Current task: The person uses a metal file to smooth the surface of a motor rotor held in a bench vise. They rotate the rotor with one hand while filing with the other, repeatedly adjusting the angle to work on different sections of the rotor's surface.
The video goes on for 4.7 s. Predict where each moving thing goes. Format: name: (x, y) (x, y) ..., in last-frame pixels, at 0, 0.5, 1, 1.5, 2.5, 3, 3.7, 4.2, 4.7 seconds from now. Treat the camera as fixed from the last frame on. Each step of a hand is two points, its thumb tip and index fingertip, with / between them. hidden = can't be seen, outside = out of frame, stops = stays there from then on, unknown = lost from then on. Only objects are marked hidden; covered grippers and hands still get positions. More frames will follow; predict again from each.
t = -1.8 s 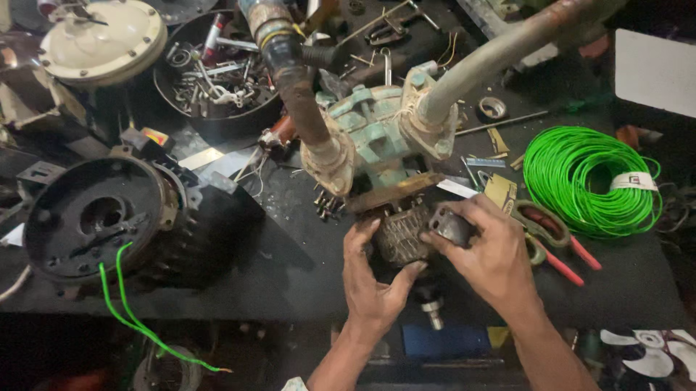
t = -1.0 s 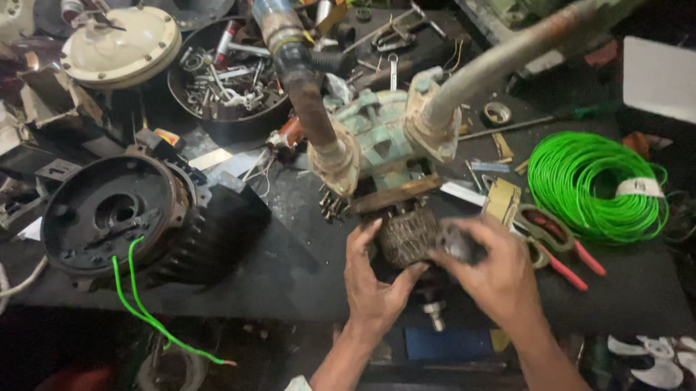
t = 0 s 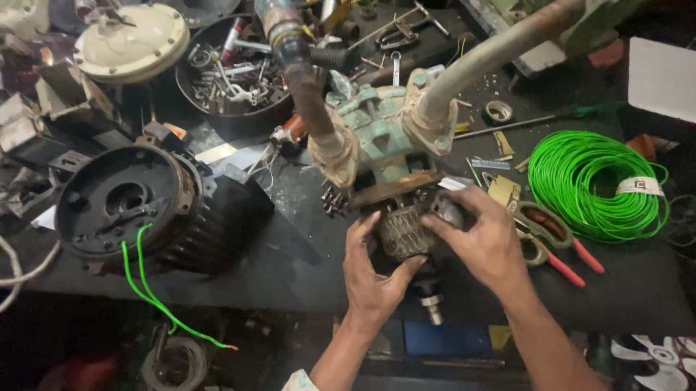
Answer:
small dark folded piece of sandpaper: (449, 211) (455, 220) (456, 219) (467, 220) (476, 239) (469, 243) (454, 241) (448, 228) (445, 240)
right hand: (429, 229)/(445, 207) (435, 230)/(449, 205) (435, 234)/(444, 200) (481, 221)/(469, 196) (468, 253)/(468, 215) (449, 262)/(470, 216) (446, 261)/(446, 217) (449, 259)/(445, 216) (444, 260)/(436, 214)

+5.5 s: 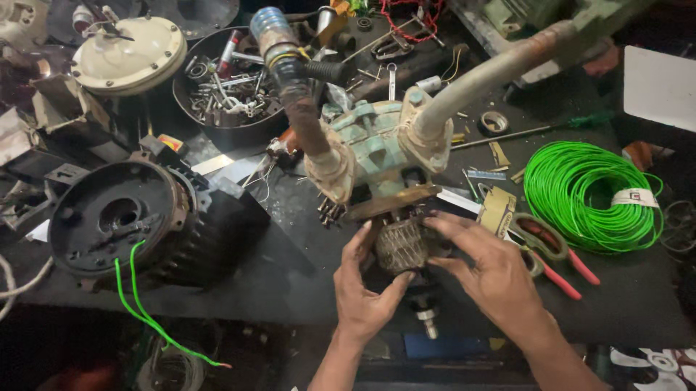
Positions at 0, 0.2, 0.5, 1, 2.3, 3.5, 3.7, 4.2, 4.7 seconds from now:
small dark folded piece of sandpaper: (437, 240) (442, 235) (432, 251) (437, 271) (424, 254) (438, 268) (444, 275) (446, 275) (454, 274)
right hand: (438, 262)/(434, 221) (443, 259)/(441, 216) (436, 285)/(433, 244) (438, 289)/(432, 242) (429, 281)/(421, 239) (436, 287)/(444, 246) (438, 283)/(443, 244) (440, 291)/(444, 246) (453, 298)/(456, 255)

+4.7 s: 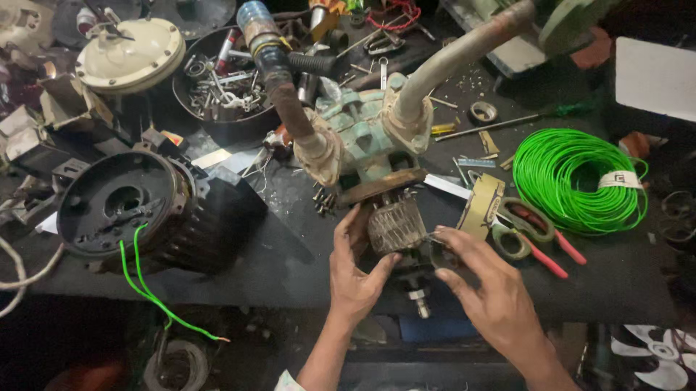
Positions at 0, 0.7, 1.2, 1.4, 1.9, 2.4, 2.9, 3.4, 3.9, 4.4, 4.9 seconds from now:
ribbed cylindrical motor rotor on pump shaft: (396, 226) (398, 225) (396, 227) (396, 226) (396, 226) (397, 225) (404, 225) (405, 223) stops
small dark folded piece of sandpaper: (442, 253) (442, 241) (436, 236) (434, 219) (438, 248) (429, 232) (439, 222) (446, 244) (443, 222) (446, 230) (456, 242)
left hand: (396, 256)/(361, 207) (397, 255)/(361, 205) (397, 254)/(360, 206) (398, 256)/(361, 208) (397, 254)/(360, 205) (406, 254)/(366, 202) (424, 250)/(379, 201) (410, 249)/(373, 198) (409, 251)/(374, 201) (416, 250)/(373, 201) (415, 246)/(373, 198)
right hand: (441, 276)/(443, 235) (440, 262)/(443, 221) (431, 249)/(430, 212) (435, 248)/(433, 214) (432, 257)/(428, 220) (431, 257)/(427, 220) (442, 252)/(438, 215) (442, 257)/(435, 216) (445, 244)/(440, 210) (449, 253)/(442, 219) (456, 263)/(453, 226)

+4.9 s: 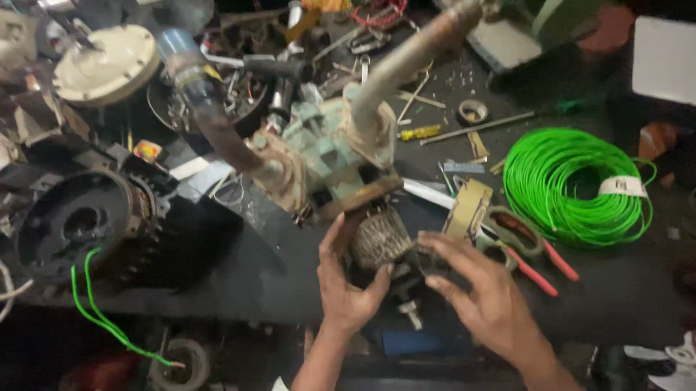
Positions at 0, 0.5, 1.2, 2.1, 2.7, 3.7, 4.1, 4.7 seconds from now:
small dark folded piece of sandpaper: (432, 261) (429, 261) (417, 236) (408, 231) (406, 226) (414, 245) (406, 254) (404, 252)
left hand: (388, 265)/(340, 214) (388, 265)/(340, 213) (388, 267)/(340, 214) (384, 270)/(339, 217) stops
right hand: (431, 285)/(430, 243) (425, 276)/(422, 237) (420, 262)/(416, 223) (412, 263)/(409, 224) (412, 259)/(408, 222) (411, 264)/(407, 224) (401, 270)/(395, 228) (400, 267)/(396, 227)

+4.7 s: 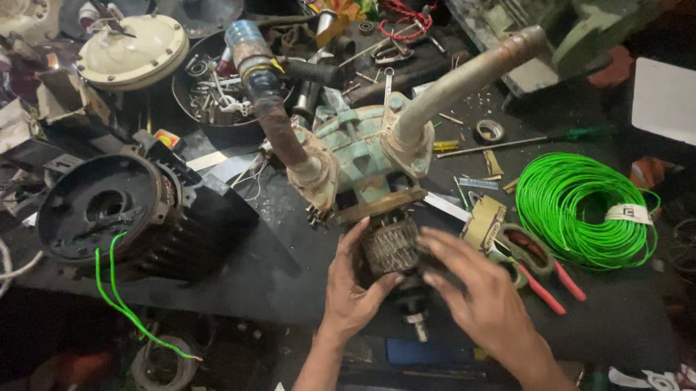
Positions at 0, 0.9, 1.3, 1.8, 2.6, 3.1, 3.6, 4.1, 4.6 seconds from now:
ribbed cylindrical motor rotor on pump shaft: (391, 247) (390, 248) (390, 248) (387, 248) (389, 248) (385, 253) (386, 255) (381, 255) (375, 257)
small dark folded piece of sandpaper: (430, 258) (424, 263) (428, 239) (412, 262) (415, 271) (404, 255) (414, 273) (405, 266) (394, 249)
left hand: (399, 277)/(365, 218) (399, 278)/(365, 220) (401, 280)/(364, 221) (398, 280)/(366, 222) (402, 278)/(366, 218) (402, 282)/(365, 220) (393, 296)/(364, 219) (363, 298)/(362, 218) (356, 301)/(363, 221)
right hand: (424, 273)/(422, 234) (421, 279)/(416, 238) (426, 267)/(426, 225) (417, 285)/(412, 242) (418, 288)/(409, 243) (413, 284)/(406, 246) (415, 291)/(413, 250) (408, 289)/(401, 252) (410, 285)/(400, 250)

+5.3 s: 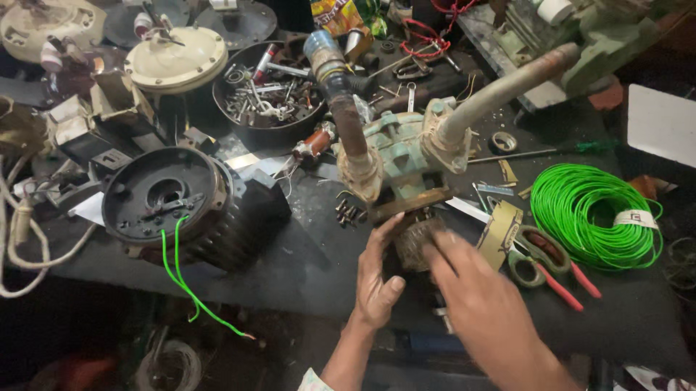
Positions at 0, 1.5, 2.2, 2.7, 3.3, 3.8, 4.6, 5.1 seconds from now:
small dark folded piece of sandpaper: (428, 235) (462, 259) (454, 241) (459, 247) (454, 229) (458, 240) (453, 241) (451, 230)
left hand: (400, 279)/(398, 213) (408, 274)/(400, 213) (412, 270)/(395, 214) (413, 270)/(397, 214) (411, 266)/(395, 214) (408, 264)/(393, 216) (423, 264)/(394, 214) (422, 262)/(391, 217)
right hand: (447, 291)/(431, 246) (452, 273)/(462, 240) (444, 251)/(454, 232) (449, 245)/(456, 229) (445, 233)/(453, 214) (444, 250)/(450, 227) (444, 240)/(451, 223) (445, 236)/(450, 222)

